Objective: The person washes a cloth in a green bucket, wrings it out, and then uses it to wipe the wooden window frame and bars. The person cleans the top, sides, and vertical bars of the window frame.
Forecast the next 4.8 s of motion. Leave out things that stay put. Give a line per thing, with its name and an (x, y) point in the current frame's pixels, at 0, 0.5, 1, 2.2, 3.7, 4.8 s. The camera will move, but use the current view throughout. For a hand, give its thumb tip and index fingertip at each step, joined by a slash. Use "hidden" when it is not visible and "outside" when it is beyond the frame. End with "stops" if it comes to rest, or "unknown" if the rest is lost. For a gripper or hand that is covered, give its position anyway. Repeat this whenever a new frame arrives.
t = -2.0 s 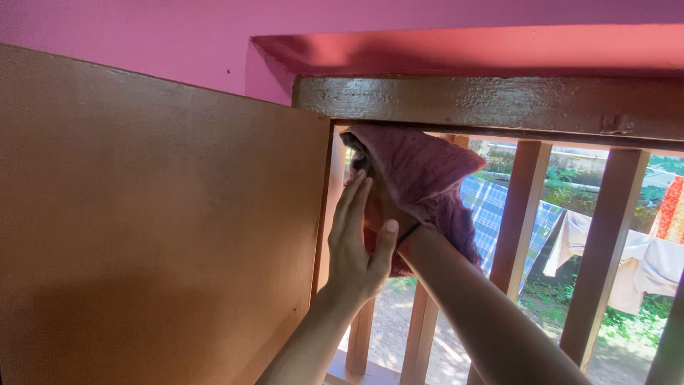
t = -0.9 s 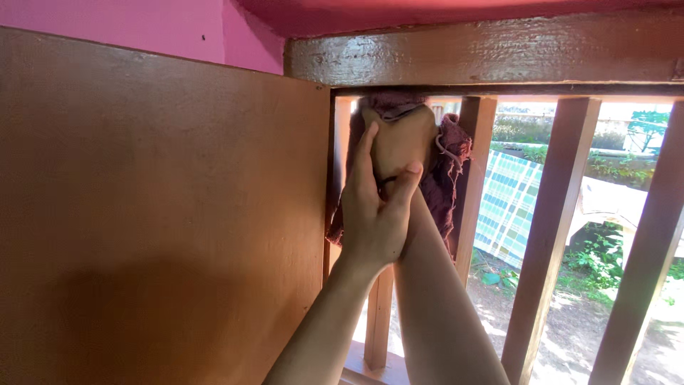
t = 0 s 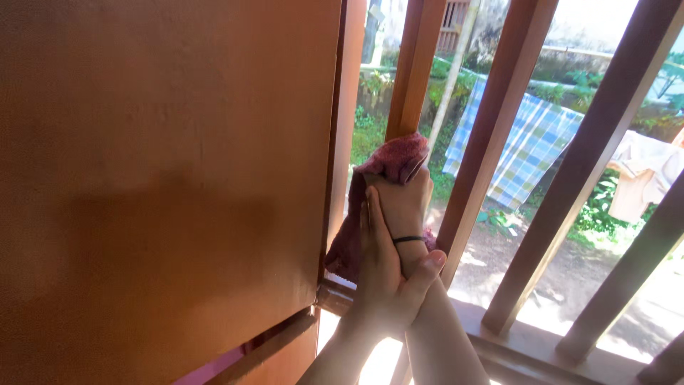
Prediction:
maroon cloth: (385, 171) (381, 198) (378, 122) (362, 259) (371, 155) (385, 131)
left hand: (439, 255)/(369, 192) (432, 264)/(368, 203) (487, 78)/(415, 31) (370, 338)/(344, 312) (322, 248)/(330, 209) (341, 208)/(339, 157)
right hand: (371, 170)/(381, 169) (369, 193)/(376, 193) (378, 139)/(381, 140) (349, 263)/(364, 251) (319, 114)/(327, 78) (332, 37)/(338, 19)

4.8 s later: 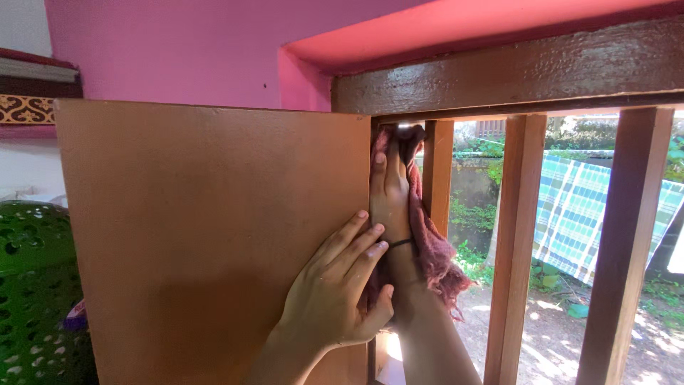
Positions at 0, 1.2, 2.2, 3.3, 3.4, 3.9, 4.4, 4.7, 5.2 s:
maroon cloth: (422, 219) (407, 335) outside (417, 291) (415, 281) (408, 262) (413, 239) (404, 198) (421, 198)
left hand: (383, 287)/(380, 245) (389, 295)/(389, 258) (343, 372)/(347, 284) (412, 270)/(385, 208) (395, 251)/(365, 193) (368, 240)/(340, 198) (375, 251)/(339, 201) (389, 263)/(337, 204) (388, 272)/(343, 206)
right hand: (374, 155)/(379, 140) (345, 272)/(354, 254) (370, 330)/(356, 334) (373, 237)/(373, 205) (363, 233)/(364, 199) (358, 234)/(355, 197) (364, 202)/(367, 173) (362, 211)/(361, 183) (360, 139)/(340, 113)

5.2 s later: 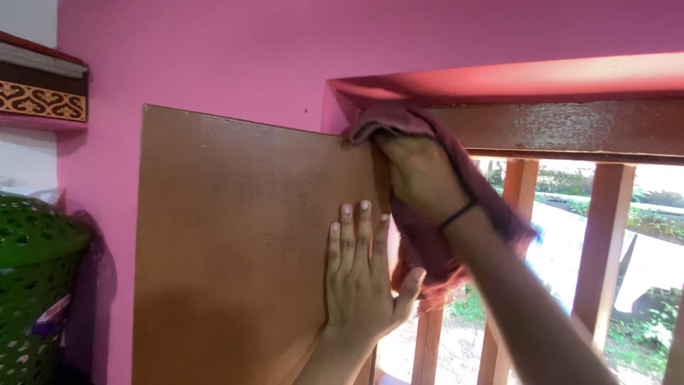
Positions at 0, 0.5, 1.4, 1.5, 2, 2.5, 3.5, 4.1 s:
maroon cloth: (438, 214) (443, 196) (648, 227) (656, 231) (656, 232) outside outside (582, 267)
left hand: (417, 269)/(380, 214) (377, 187)/(365, 139) (631, 189)/(588, 106) (631, 196)/(594, 111) (642, 205)/(596, 108) outside outside (539, 299)/(505, 241)
right hand: (392, 162)/(377, 140) (378, 134)/(381, 134) (583, 164)/(602, 151) (586, 175)/(599, 153) (580, 174)/(604, 137) outside outside (515, 248)/(511, 236)

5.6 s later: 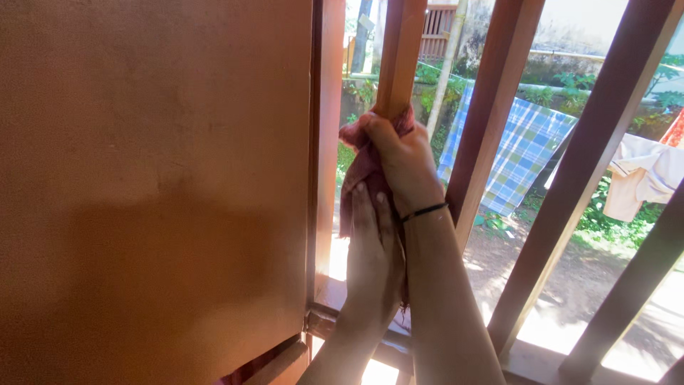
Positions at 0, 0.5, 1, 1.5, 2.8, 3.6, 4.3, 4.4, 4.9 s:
maroon cloth: (371, 166) (366, 269) (380, 239) (383, 185) (369, 206) (356, 245) (374, 195) (403, 218) (449, 204)
left hand: (395, 229)/(373, 192) (387, 338)/(372, 295) (427, 288)/(397, 240) (400, 228)/(372, 163) (395, 173)/(372, 117) (368, 278)/(338, 224) (388, 228)/(367, 160) (421, 253)/(397, 172) (466, 112)/(448, 54)
right hand: (368, 118)/(362, 119) (361, 237)/(365, 234) (385, 228)/(380, 196) (405, 158)/(383, 156) (393, 117)/(360, 131) (356, 235)/(346, 229) (393, 177)/(394, 139) (436, 203)/(434, 153) (481, 107)/(479, 65)

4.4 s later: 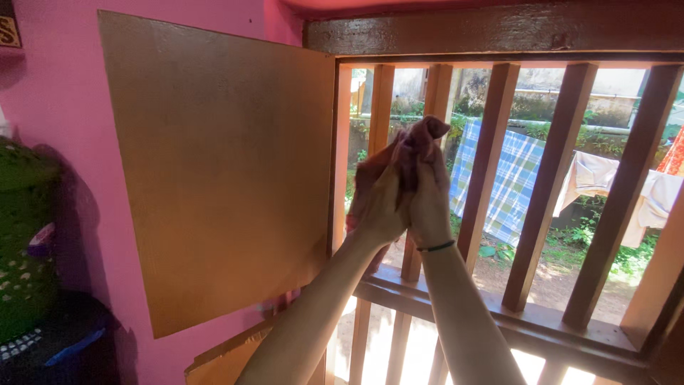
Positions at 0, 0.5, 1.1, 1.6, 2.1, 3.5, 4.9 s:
maroon cloth: (404, 171) (435, 173) (434, 191) (411, 239) (434, 157) (418, 193) (399, 242)
left hand: (416, 193)/(399, 142) (442, 113)/(428, 79) (436, 151)/(427, 148) (410, 244)/(408, 245) (424, 87)/(419, 90) (430, 129)/(420, 126) (360, 235)/(376, 219)
right hand: (422, 158)/(421, 132) (449, 108)/(447, 84) (442, 130)/(430, 137) (420, 230)/(398, 231) (447, 65)/(428, 64) (431, 117)/(411, 119) (355, 236)/(388, 207)

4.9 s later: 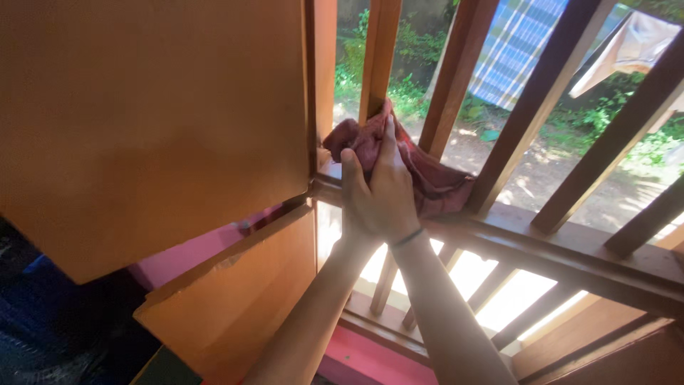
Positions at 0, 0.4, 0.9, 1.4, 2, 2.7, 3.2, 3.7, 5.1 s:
maroon cloth: (406, 166) (552, 66) outside (629, 27) (548, 46) (539, 54) (510, 146) (511, 194) (537, 99)
left hand: (357, 156)/(379, 135) (558, 125)/(554, 41) (637, 57)/outside outside outside outside (535, 112)/(519, 94) (535, 182)/(510, 160) (579, 83)/(546, 69)
right hand: (349, 159)/(395, 118) (673, 98)/(613, 19) outside outside outside outside (545, 126)/(543, 102) (539, 207)/(544, 185) (510, 161)/(571, 97)

